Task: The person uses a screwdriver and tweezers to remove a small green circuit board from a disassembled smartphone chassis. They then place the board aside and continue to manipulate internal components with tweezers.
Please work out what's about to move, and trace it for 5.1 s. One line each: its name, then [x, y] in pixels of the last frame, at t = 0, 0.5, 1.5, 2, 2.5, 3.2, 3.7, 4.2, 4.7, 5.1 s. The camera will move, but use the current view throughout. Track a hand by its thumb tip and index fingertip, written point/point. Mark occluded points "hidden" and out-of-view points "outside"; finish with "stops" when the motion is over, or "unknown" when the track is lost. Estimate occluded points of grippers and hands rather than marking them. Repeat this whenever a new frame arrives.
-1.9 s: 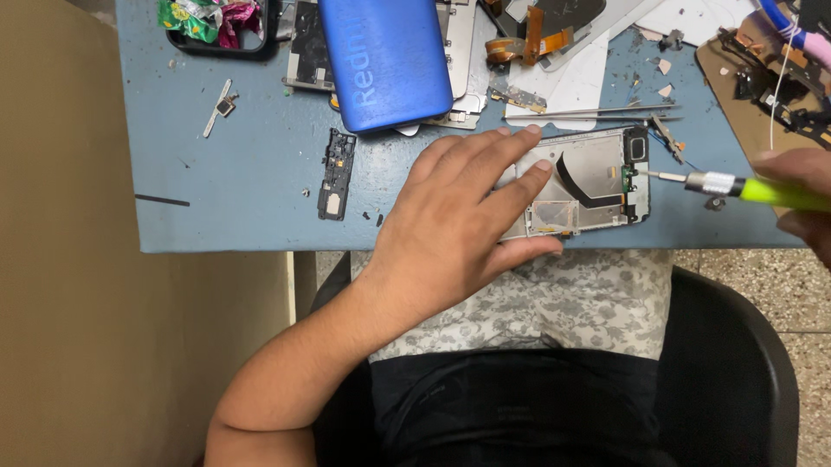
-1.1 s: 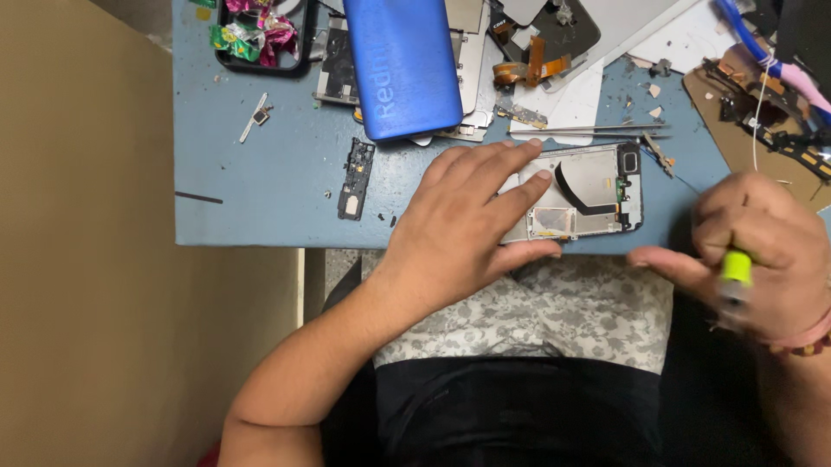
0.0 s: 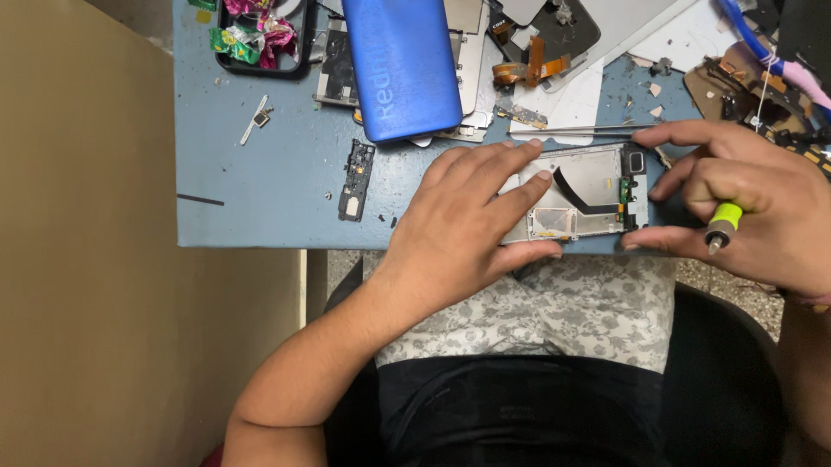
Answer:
green-handled screwdriver: [727, 215] [753, 196] [694, 209] [660, 243] [657, 245] [666, 227] [657, 224] [653, 224] [736, 195] [723, 124]
small green circuit board: [625, 193] [631, 201] [579, 207] [560, 215] [557, 193] stops
black speaker module: [636, 185] [645, 185] [592, 188] [574, 194] [579, 193] [590, 194] stops
black flex ribbon cable: [573, 200] [582, 196] [538, 213] [529, 212] [546, 225] [541, 172] [552, 127] stops
left hand: [559, 261]/[542, 181] [558, 253]/[541, 176] [566, 265]/[544, 150] [552, 240]/[542, 207] [526, 213]/[539, 202] [542, 211]/[540, 158] [539, 207]/[541, 155] [537, 206]/[539, 167] [538, 206]/[539, 173] [537, 208]/[540, 178]
right hand: [636, 242]/[712, 221] [655, 231]/[733, 226] [607, 254]/[687, 230] [582, 262]/[651, 235] [581, 260]/[648, 231] [594, 265]/[661, 223] [615, 250]/[656, 216] [613, 248]/[654, 215] [710, 209]/[727, 197] [734, 148]/[744, 147]

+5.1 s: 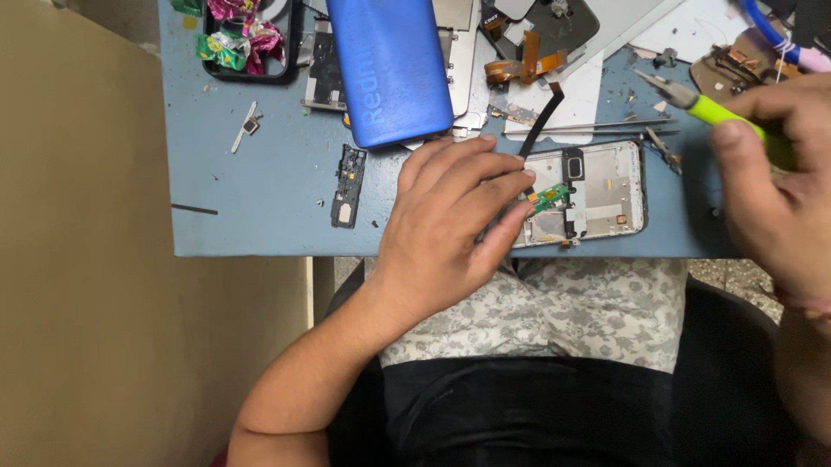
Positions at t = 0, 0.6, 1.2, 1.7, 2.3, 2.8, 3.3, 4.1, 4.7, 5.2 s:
green-handled screwdriver: [722, 117] [679, 107] [657, 109] stops
small green circuit board: [548, 198] [540, 202] [531, 207] [529, 210] [526, 208] [526, 206] [532, 204] [538, 198] stops
black flex ribbon cable: [536, 130] [532, 136] [530, 138] [530, 139] [530, 137] [525, 137] [526, 139] [519, 149] [587, 153] [607, 182]
left hand: [524, 212]/[526, 181] [501, 219]/[502, 198] [519, 229]/[511, 206] [519, 229]/[513, 211] [516, 227]/[510, 211] [517, 226]/[510, 208] [516, 228]/[509, 210] stops
right hand: [734, 141]/[744, 140] [677, 120]/[689, 106] [550, 231]/[553, 203] [552, 224]/[548, 195] [543, 216]/[546, 189] [549, 222]/[546, 195] [546, 193]/[541, 154] [540, 133]/[537, 98] [637, 135]/[648, 112] [647, 163]/[649, 137]

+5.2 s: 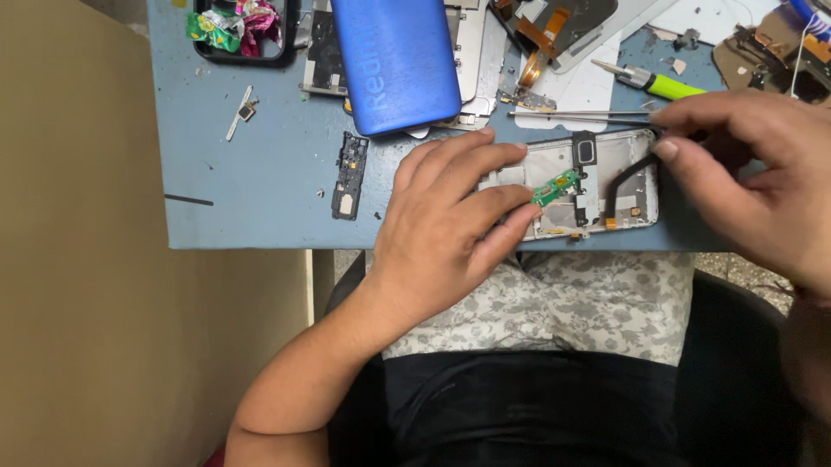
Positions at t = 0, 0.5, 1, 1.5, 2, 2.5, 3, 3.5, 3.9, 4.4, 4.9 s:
small green circuit board: [554, 188] [553, 191] [544, 203] [556, 200] [597, 188] [660, 207] [621, 253] [634, 232] [600, 232] [594, 197] [595, 192]
black speaker module: [587, 179] [587, 179] [587, 179] [587, 179] [575, 157] [613, 202] [620, 268] [623, 278] [599, 260] [587, 219] [591, 230]
black flex ribbon cable: [627, 174] [555, 145] [532, 191] [539, 197] [541, 206] [526, 202] [550, 195] stops
left hand: [536, 219]/[520, 200] [540, 227]/[517, 208] [539, 230]/[509, 220] [523, 215]/[518, 204] [529, 219]/[523, 208] [534, 218]/[528, 187] [559, 267]/[574, 249] [544, 251]/[578, 243] [533, 232]/[577, 224] [577, 254]/[580, 204] [586, 277]/[568, 201]
right hand: [670, 154]/[673, 126] [621, 128]/[627, 105] [571, 181]/[568, 141] [567, 255]/[601, 193] [609, 199]/[620, 169] [675, 221]/[660, 188] [653, 267]/[641, 240] [650, 238]/[630, 229] [625, 258]/[626, 222] [611, 217]/[614, 186] [608, 216]/[612, 185]

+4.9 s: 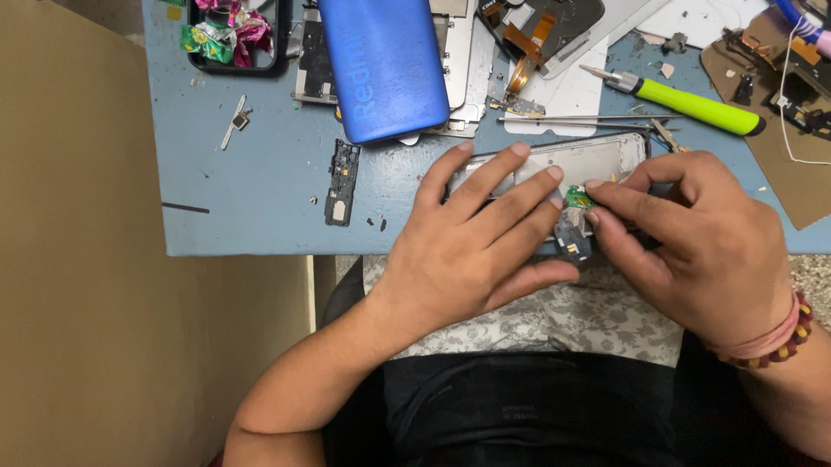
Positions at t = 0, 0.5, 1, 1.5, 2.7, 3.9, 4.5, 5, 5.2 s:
metal tweezers: [590, 121] [590, 121] [590, 121] [590, 124] [746, 104] [619, 210] [683, 193] [679, 198] [680, 204]
small green circuit board: [580, 197] [589, 197] [597, 194] [597, 194] [597, 194] [575, 197] [626, 179] [624, 183] [622, 187]
black speaker module: [569, 233] [561, 232] [558, 221] [559, 218] [547, 219] [546, 231] [604, 195] [601, 199] [598, 201]
black flex ribbon cable: [531, 201] [531, 201] [531, 201] [531, 201] [531, 201] hidden [514, 212] [549, 231] [550, 236]
left hand: [574, 280]/[554, 206] [583, 285]/[559, 210] [580, 273]/[567, 201] [579, 274]/[563, 199] [563, 267]/[562, 195] [551, 253]/[559, 174] [563, 262]/[560, 203] [559, 261]/[544, 219] [555, 263]/[540, 225]
right hand: [595, 221]/[597, 190] [596, 217]/[610, 187] [674, 207]/[685, 182] [638, 150]/[645, 128] [768, 103]/[754, 69] [599, 230]/[603, 197] [652, 201]/[663, 187] [645, 204]/[654, 185] [642, 206]/[651, 188]

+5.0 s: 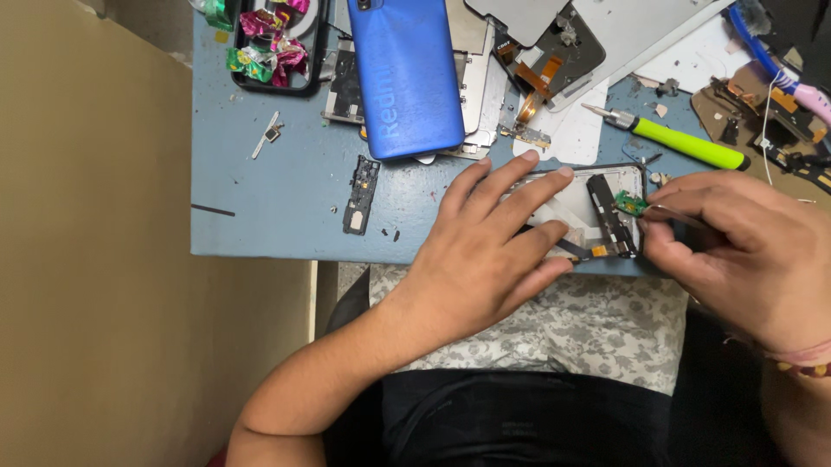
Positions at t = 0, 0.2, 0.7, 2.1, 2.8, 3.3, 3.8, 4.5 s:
metal tweezers: [683, 218] [684, 224] [645, 224] [724, 256] [712, 267] stops
small green circuit board: [631, 204] [629, 207] [598, 208] [612, 219] stops
black speaker module: [610, 217] [608, 218] [569, 218] stops
black flex ribbon cable: [561, 243] [562, 248] [528, 229] hidden hidden hidden hidden hidden
left hand: [568, 274]/[555, 234] [563, 276]/[550, 239] [526, 240]/[503, 205] [582, 290]/[586, 194] [577, 287]/[584, 196] stops
right hand: [649, 225]/[659, 207] [647, 227]/[656, 210] [614, 232]/[626, 213] [680, 256]/[701, 240] [659, 261]/[680, 253] [658, 263]/[677, 250] [656, 261]/[676, 254] [653, 268]/[680, 248]

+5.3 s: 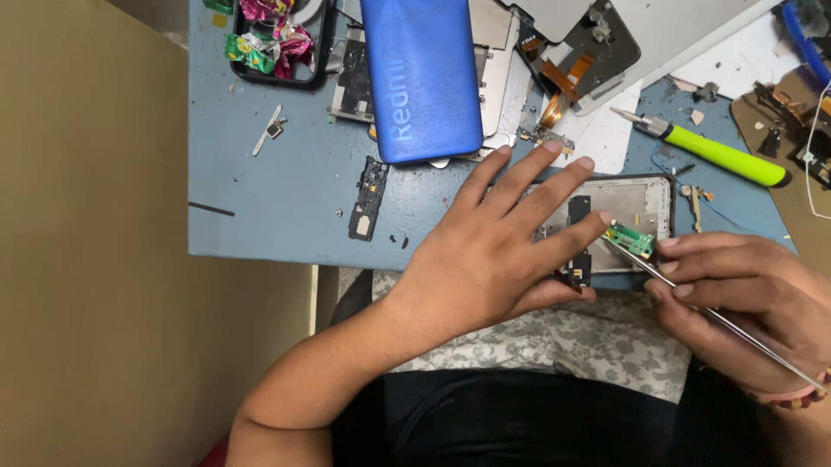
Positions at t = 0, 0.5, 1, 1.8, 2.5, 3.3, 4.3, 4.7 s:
metal tweezers: [713, 314] [707, 320] [699, 322] [694, 324] [694, 323] [693, 323] [693, 323] [706, 325]
right hand: [650, 292]/[688, 287] [649, 291]/[678, 297] [644, 299]/[677, 300] [637, 302]/[670, 300] [636, 303]/[669, 300] [634, 302]/[670, 301] [637, 302]/[670, 300] [648, 298]/[676, 307]

